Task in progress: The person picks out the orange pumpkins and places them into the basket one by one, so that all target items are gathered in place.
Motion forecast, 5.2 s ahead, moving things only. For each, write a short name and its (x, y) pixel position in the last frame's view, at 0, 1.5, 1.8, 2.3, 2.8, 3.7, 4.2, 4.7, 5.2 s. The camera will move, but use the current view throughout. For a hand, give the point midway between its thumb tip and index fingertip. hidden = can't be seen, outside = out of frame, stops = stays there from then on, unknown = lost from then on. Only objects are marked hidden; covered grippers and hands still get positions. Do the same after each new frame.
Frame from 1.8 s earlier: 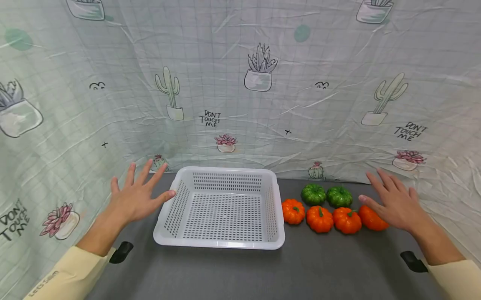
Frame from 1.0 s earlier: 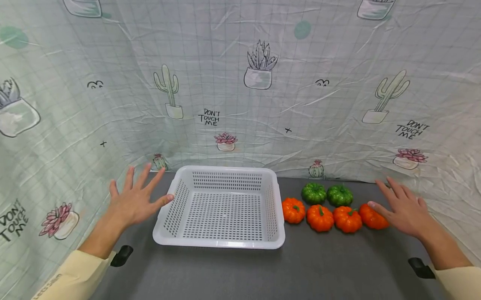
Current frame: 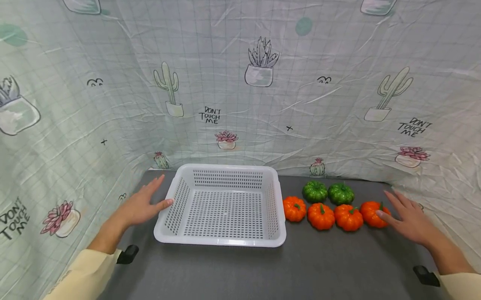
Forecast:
orange toy pumpkin: (374, 214) (374, 214) (376, 214) (376, 214) (377, 211) (375, 202) (367, 198) (359, 194) (349, 192)
left hand: (166, 188) (170, 203) stops
right hand: (382, 201) (380, 212) (381, 213) (381, 213) (382, 211) (379, 202) (370, 197) (362, 193) (354, 191)

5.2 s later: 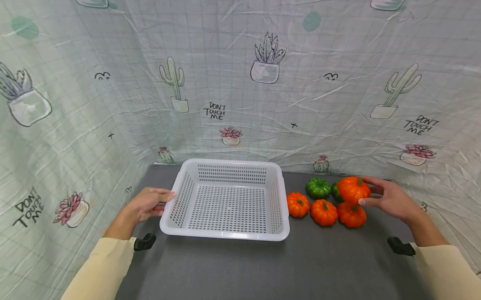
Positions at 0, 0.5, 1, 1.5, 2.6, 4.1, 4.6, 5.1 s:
orange toy pumpkin: (353, 190) (344, 186) (335, 183) (327, 182) (306, 179) (282, 176) (273, 177) (266, 176)
right hand: (358, 188) (348, 184) (339, 181) (331, 180) (309, 177) (285, 174) (276, 175) (268, 174)

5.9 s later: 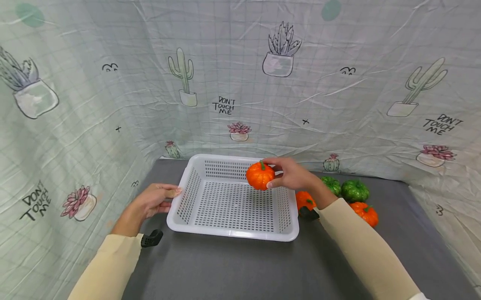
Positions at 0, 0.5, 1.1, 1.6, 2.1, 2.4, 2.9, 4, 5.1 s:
orange toy pumpkin: (260, 176) (253, 177) (246, 178) (238, 179) (231, 181) (227, 181) (221, 182) (214, 181) (212, 181)
right hand: (262, 174) (254, 175) (247, 176) (238, 177) (231, 179) (227, 180) (221, 181) (213, 180) (210, 180)

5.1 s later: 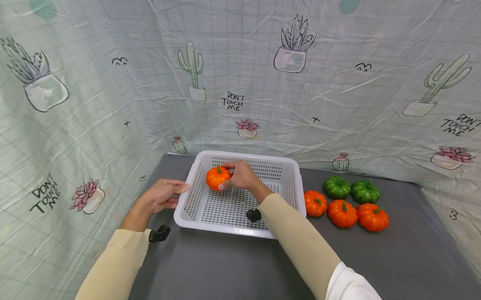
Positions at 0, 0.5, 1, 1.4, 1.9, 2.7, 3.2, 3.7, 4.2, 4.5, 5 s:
right hand: (217, 177) (218, 179) (219, 180) (219, 180) (220, 181) (233, 166) (249, 159) (261, 158) (271, 161) (278, 162) (290, 165)

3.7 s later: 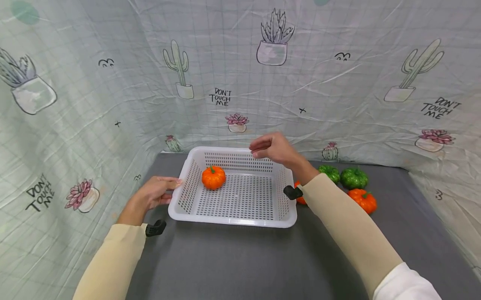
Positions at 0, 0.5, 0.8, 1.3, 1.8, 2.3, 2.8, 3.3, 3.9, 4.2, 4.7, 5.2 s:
right hand: (250, 151) (259, 154) (266, 154) (278, 156) (289, 157) (303, 158) (323, 161) (339, 171) (358, 180) (366, 185) (364, 197) (362, 198)

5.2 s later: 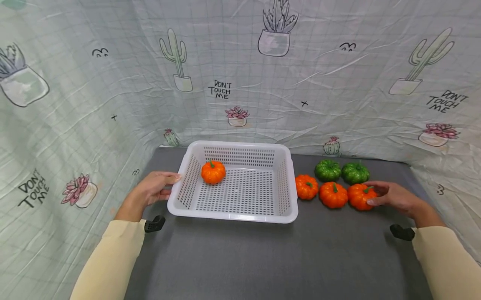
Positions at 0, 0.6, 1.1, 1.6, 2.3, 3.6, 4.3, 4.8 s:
orange toy pumpkin: (363, 197) (367, 200) (372, 197) (368, 192) (355, 189) (331, 186) (315, 180) (304, 180)
right hand: (364, 194) (371, 196) (375, 192) (369, 187) (357, 185) (332, 179) (316, 176) (307, 174)

